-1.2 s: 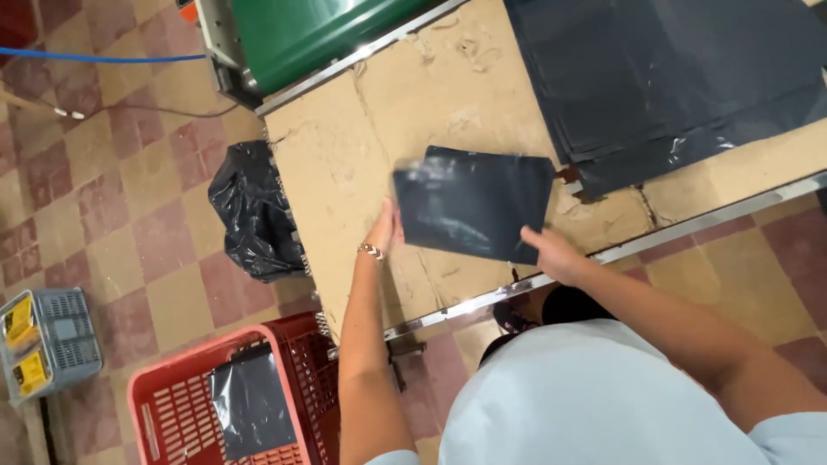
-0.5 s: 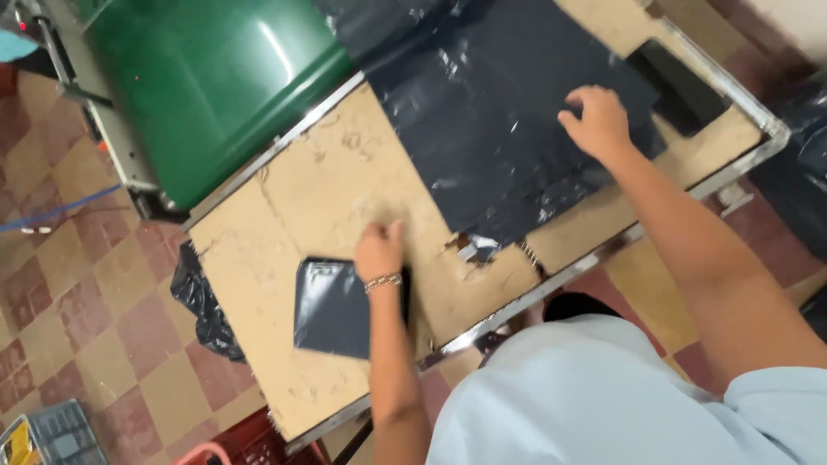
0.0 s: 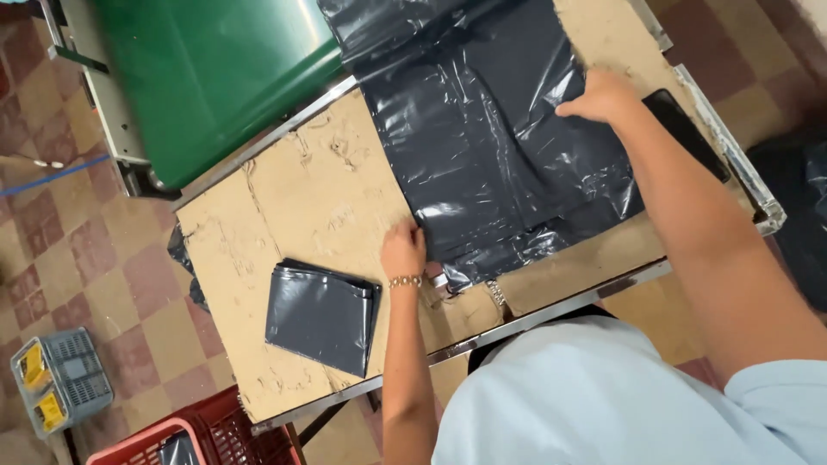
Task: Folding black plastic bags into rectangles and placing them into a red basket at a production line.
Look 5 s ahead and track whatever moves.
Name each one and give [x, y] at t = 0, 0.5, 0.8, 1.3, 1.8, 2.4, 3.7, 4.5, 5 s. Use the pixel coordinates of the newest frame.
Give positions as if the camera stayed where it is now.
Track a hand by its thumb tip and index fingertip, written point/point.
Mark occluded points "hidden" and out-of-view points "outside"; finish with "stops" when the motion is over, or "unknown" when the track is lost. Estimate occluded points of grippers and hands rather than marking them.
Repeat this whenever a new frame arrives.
large black plastic bag: [485, 129] [477, 130] [454, 113] [453, 270] [456, 211] [454, 163] [468, 225] [481, 244] [517, 255]
left hand: [418, 232]/[414, 226] [437, 267]/[428, 215] [422, 252]/[425, 202] [400, 415]/[394, 415] [306, 163]/[320, 162] [394, 156]/[345, 137] [404, 294]/[385, 267] [437, 315]/[424, 307] [524, 319]/[517, 312]
right hand: [558, 109]/[593, 86] [559, 98]/[576, 80] [556, 66]/[577, 44] [697, 241]/[662, 208] [577, 108]/[561, 99] [492, 85]/[520, 56] [574, 211]/[555, 198] [601, 257]/[595, 262] [517, 339]/[505, 312]

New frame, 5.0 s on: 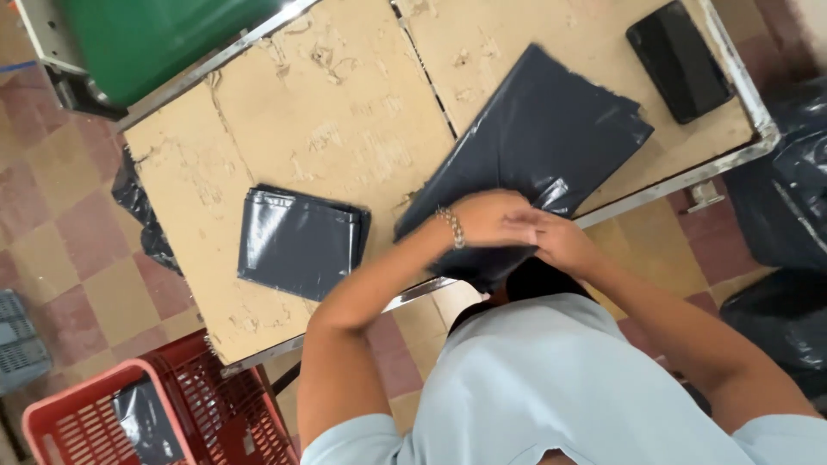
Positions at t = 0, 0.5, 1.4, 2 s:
large black plastic bag: [536, 149] [562, 138] [307, 246] [302, 246]
left hand: [533, 229]/[522, 226] [502, 126]/[478, 112] [247, 237]/[228, 232] [269, 218]/[251, 209]
right hand: [522, 253]/[508, 229] [589, 172]/[572, 186] [363, 253]/[369, 244] [323, 260]/[321, 201]

